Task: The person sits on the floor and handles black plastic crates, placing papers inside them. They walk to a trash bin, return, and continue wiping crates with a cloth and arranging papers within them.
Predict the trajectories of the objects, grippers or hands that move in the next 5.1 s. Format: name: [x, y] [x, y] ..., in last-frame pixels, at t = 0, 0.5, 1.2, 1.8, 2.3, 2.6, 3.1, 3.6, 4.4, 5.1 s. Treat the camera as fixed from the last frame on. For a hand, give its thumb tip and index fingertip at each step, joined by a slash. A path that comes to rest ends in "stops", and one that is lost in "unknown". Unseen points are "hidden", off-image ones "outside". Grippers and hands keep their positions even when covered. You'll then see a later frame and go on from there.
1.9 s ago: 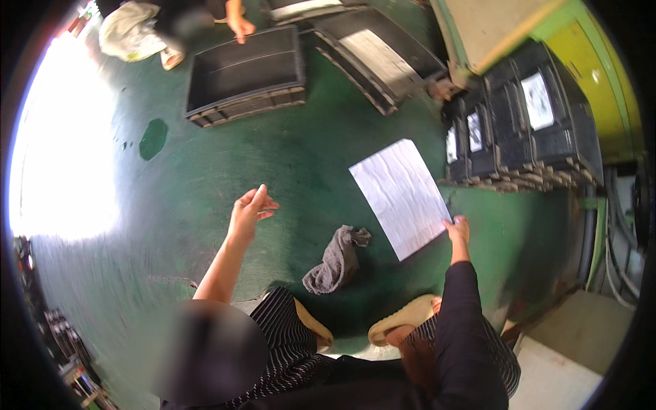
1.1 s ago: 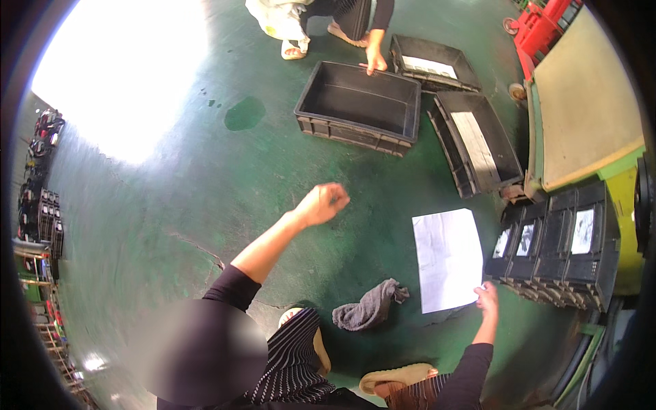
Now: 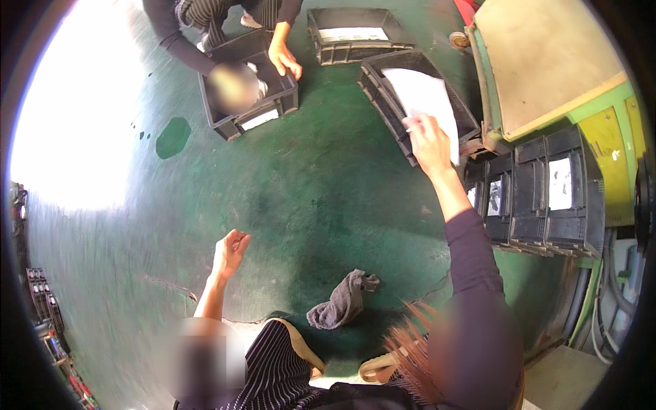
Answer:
white paper sheet: [425, 102] [409, 91] [406, 103] stops
black plastic crate: [574, 189] [574, 189] [580, 200] [536, 278] [317, 243] [304, 223] [316, 223] [316, 224] [326, 225] [290, 206]
smudged white paper label: [560, 183] [560, 183] [559, 181] [551, 310] [328, 254] [318, 207] [338, 215] [333, 221] [382, 211] [385, 235]
left hand: [248, 239]/[244, 239] [248, 240]/[244, 239] [294, 225]/[284, 231] [244, 208]/[240, 211] [221, 203]/[232, 213] [212, 186]/[230, 195] [236, 175]/[248, 197] [238, 176]/[248, 198] [248, 197]/[255, 222] [187, 212]/[198, 226]
right hand: [412, 131]/[408, 123] [441, 123]/[443, 122] [569, 188]/[584, 182] unknown

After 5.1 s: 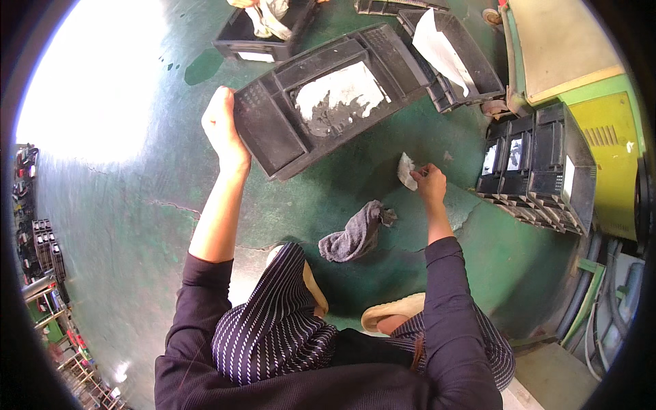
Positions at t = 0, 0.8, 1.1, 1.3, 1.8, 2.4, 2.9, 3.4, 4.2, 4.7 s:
black plastic crate: [328, 100] [280, 183] [278, 161] [268, 158] [289, 156] [249, 175] [269, 180] [280, 182] [288, 178] [277, 167]
smudged white paper label: [408, 171] [419, 163] stops
white label strip: hidden hidden hidden hidden [333, 123] [278, 143] [300, 145] [310, 144] [319, 141] [310, 124]
left hand: [226, 88]/[233, 106] [193, 126]/[199, 129] [285, 186]/[275, 175] [246, 218]/[253, 192] [240, 248]/[249, 226] [216, 181]/[227, 139] [252, 191]/[242, 149] [271, 194]/[254, 153] [283, 184]/[268, 149] [261, 168]/[251, 137]
right hand: [413, 172]/[421, 170] [283, 206]/[296, 178] [206, 263]/[210, 247] [281, 216]/[287, 207] [342, 131]/[349, 113] [292, 166]/[307, 133] [323, 155]/[330, 146] [342, 148]/[345, 140] [341, 155]/[346, 137] [337, 169]/[338, 160]

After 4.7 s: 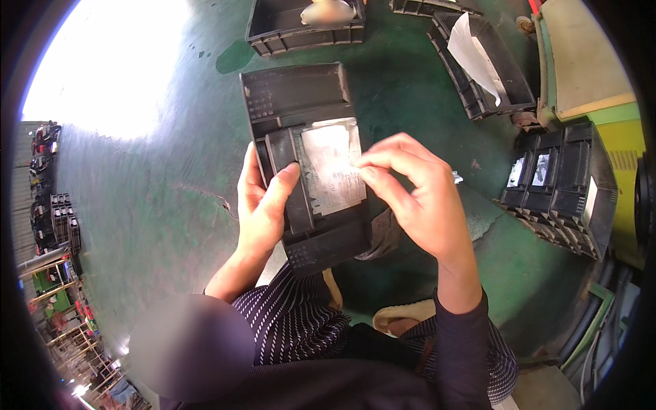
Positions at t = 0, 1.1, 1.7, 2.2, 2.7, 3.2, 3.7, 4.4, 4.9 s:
black plastic crate: [308, 167] [322, 168] [301, 156] [368, 124] [324, 103] [284, 112] [280, 123] [378, 129] [350, 121]
white label strip: [343, 128] [329, 166] [443, 141] [449, 179] hidden hidden hidden hidden hidden
left hand: [292, 167]/[284, 136] [307, 167]/[299, 135] [282, 144]/[279, 115] [341, 92]/[345, 75] [315, 65]/[323, 59] [318, 65]/[328, 60] [318, 65]/[329, 61] [369, 97]/[359, 73] [411, 130]/[400, 123]
right hand: [366, 175]/[367, 166] [335, 166]/[335, 154] [452, 139]/[458, 135] [451, 178]/[456, 171] [386, 147]/[379, 134] [385, 137]/[377, 125] [384, 145]/[377, 127] [449, 170]/[449, 165] [449, 179]/[456, 178]

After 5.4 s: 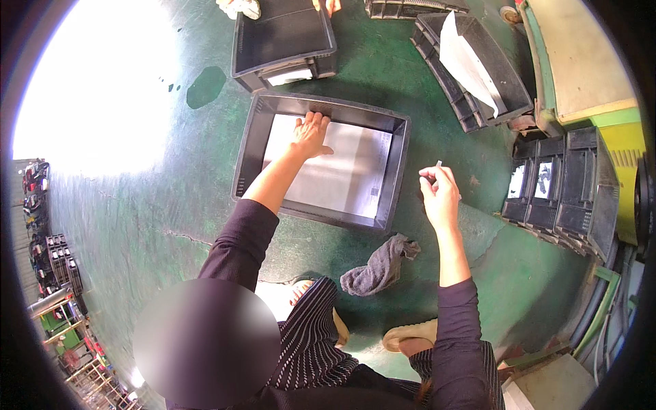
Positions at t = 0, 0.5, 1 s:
white paper liner sheets: [328, 166] [324, 159] [335, 142]
left hand: [329, 153]/[326, 122] [313, 135]/[303, 115] [305, 126]/[288, 99]
right hand: [425, 180]/[426, 174] [373, 197]/[422, 131] [405, 146]/[409, 141]

